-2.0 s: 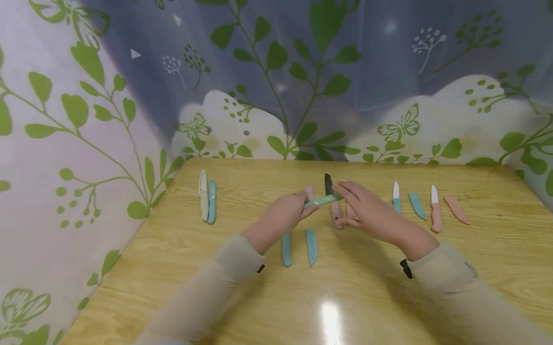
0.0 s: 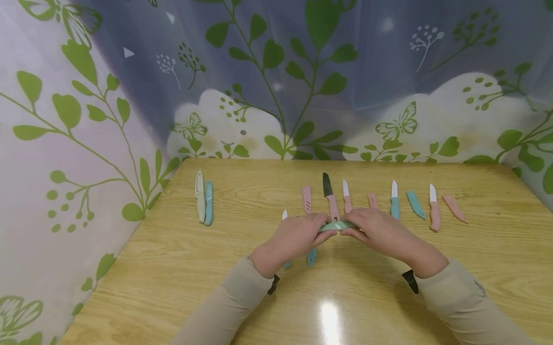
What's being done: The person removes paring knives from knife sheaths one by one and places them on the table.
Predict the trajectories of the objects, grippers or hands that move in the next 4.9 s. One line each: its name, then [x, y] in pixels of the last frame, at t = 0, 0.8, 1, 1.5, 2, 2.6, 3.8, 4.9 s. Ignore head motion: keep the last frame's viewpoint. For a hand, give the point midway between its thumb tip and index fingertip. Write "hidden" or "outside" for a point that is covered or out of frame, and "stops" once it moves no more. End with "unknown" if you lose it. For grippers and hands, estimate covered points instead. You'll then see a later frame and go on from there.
green knife sheath: [347, 225] [349, 225] [349, 225] [351, 225] [353, 224] [354, 224] [357, 221] [359, 221]
right hand: [338, 226] [338, 226] [339, 226] [340, 226] [342, 225] [343, 225] [347, 224] [350, 222]

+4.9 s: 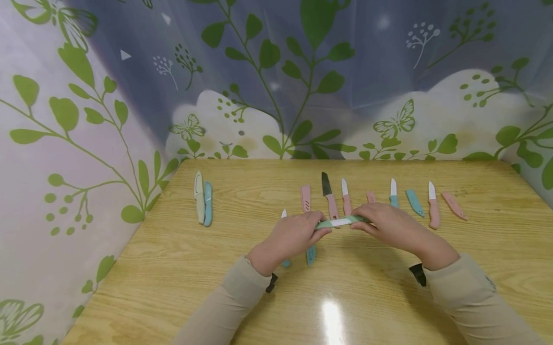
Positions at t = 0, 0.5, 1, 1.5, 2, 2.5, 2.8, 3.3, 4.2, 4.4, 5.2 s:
green-handled paring knife: [328, 223] [328, 224] [328, 223] [324, 216] [325, 219] [328, 227] [325, 240] [325, 247] [326, 249] [326, 245] [325, 244]
green knife sheath: [358, 219] [360, 218] [362, 217] [378, 205] [377, 217] [362, 236] [360, 248] [353, 253] stops
left hand: [324, 226] [324, 226] [323, 226] [320, 220] [317, 227] [321, 242] [322, 245] [322, 246] [322, 244] [319, 234] [249, 182]
right hand: [348, 221] [350, 220] [352, 219] [366, 205] [369, 218] [356, 236] [351, 241] [346, 242] stops

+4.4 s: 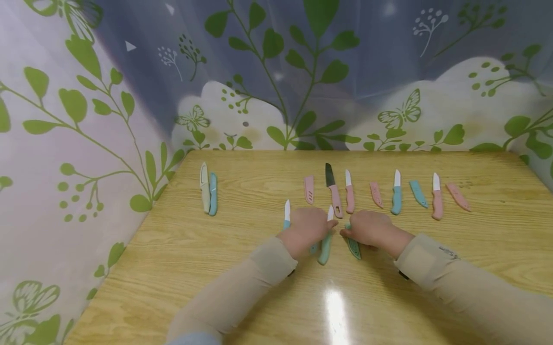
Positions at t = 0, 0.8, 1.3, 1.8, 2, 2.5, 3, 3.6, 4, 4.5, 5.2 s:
blue-handled paring knife: [213, 198] [213, 198] hidden hidden hidden [218, 188] [221, 189] [223, 190] [226, 183] [255, 176] [323, 193]
blue knife sheath: [213, 182] [213, 182] [213, 182] [213, 182] [213, 182] [220, 178] [222, 180] [225, 181] [231, 175] [268, 163] [344, 187]
left hand: [321, 225] [253, 174] [235, 178] [226, 186] [223, 188] [223, 192] [222, 195] [226, 197] [229, 187] [258, 180] [316, 197]
right hand: [348, 235] [347, 235] [347, 235] [347, 234] [347, 235] [347, 235] [347, 235] [347, 235] [350, 228] [354, 197] [361, 191]

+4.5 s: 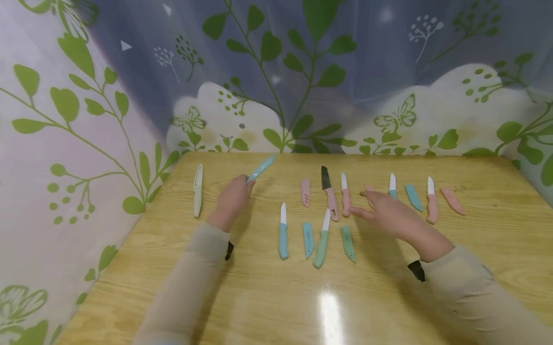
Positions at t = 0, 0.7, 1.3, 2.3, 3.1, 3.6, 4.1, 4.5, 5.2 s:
blue-handled paring knife: [251, 178] [319, 196] [337, 213] [339, 223] stops
blue knife sheath: [264, 166] [339, 191] [354, 211] [355, 221] [356, 222] [357, 222] [359, 222] stops
left hand: [254, 183] [313, 200] [333, 216] [336, 225] stops
right hand: [350, 200] [357, 194] [346, 204] [346, 224] stops

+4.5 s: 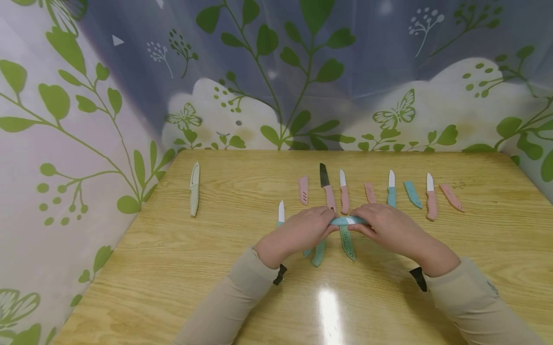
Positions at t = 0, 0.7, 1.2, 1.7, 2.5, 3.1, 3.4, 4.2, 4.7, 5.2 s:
blue-handled paring knife: [340, 221] [340, 220] [340, 220] [339, 221] [339, 218] [337, 218] [337, 217] [335, 216] [329, 208] [336, 205]
blue knife sheath: [359, 220] [362, 220] [363, 219] [365, 219] [369, 217] [371, 216] [372, 215] [377, 211] [392, 197] [403, 202]
left hand: [334, 224] [334, 223] [333, 223] [332, 223] [331, 221] [330, 220] [330, 220] [328, 218] [322, 214] [329, 213]
right hand: [345, 223] [346, 222] [349, 222] [351, 221] [355, 219] [357, 218] [358, 218] [363, 215] [377, 204] [388, 201]

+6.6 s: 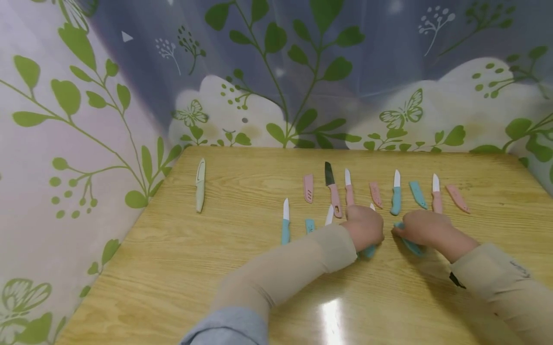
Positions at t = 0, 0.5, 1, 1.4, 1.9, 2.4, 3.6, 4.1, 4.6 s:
cream sheathed paring knife: [200, 185] [200, 185] [200, 185] [200, 185] [200, 185] hidden [201, 180] [202, 177] [211, 164]
left hand: [368, 235] [370, 235] [366, 228] [310, 172] [242, 153] [223, 163] [207, 191] [204, 191] [212, 176]
right hand: [397, 233] [396, 234] [397, 236] [396, 236] [397, 237] [396, 236] [395, 235] [395, 235] [396, 203]

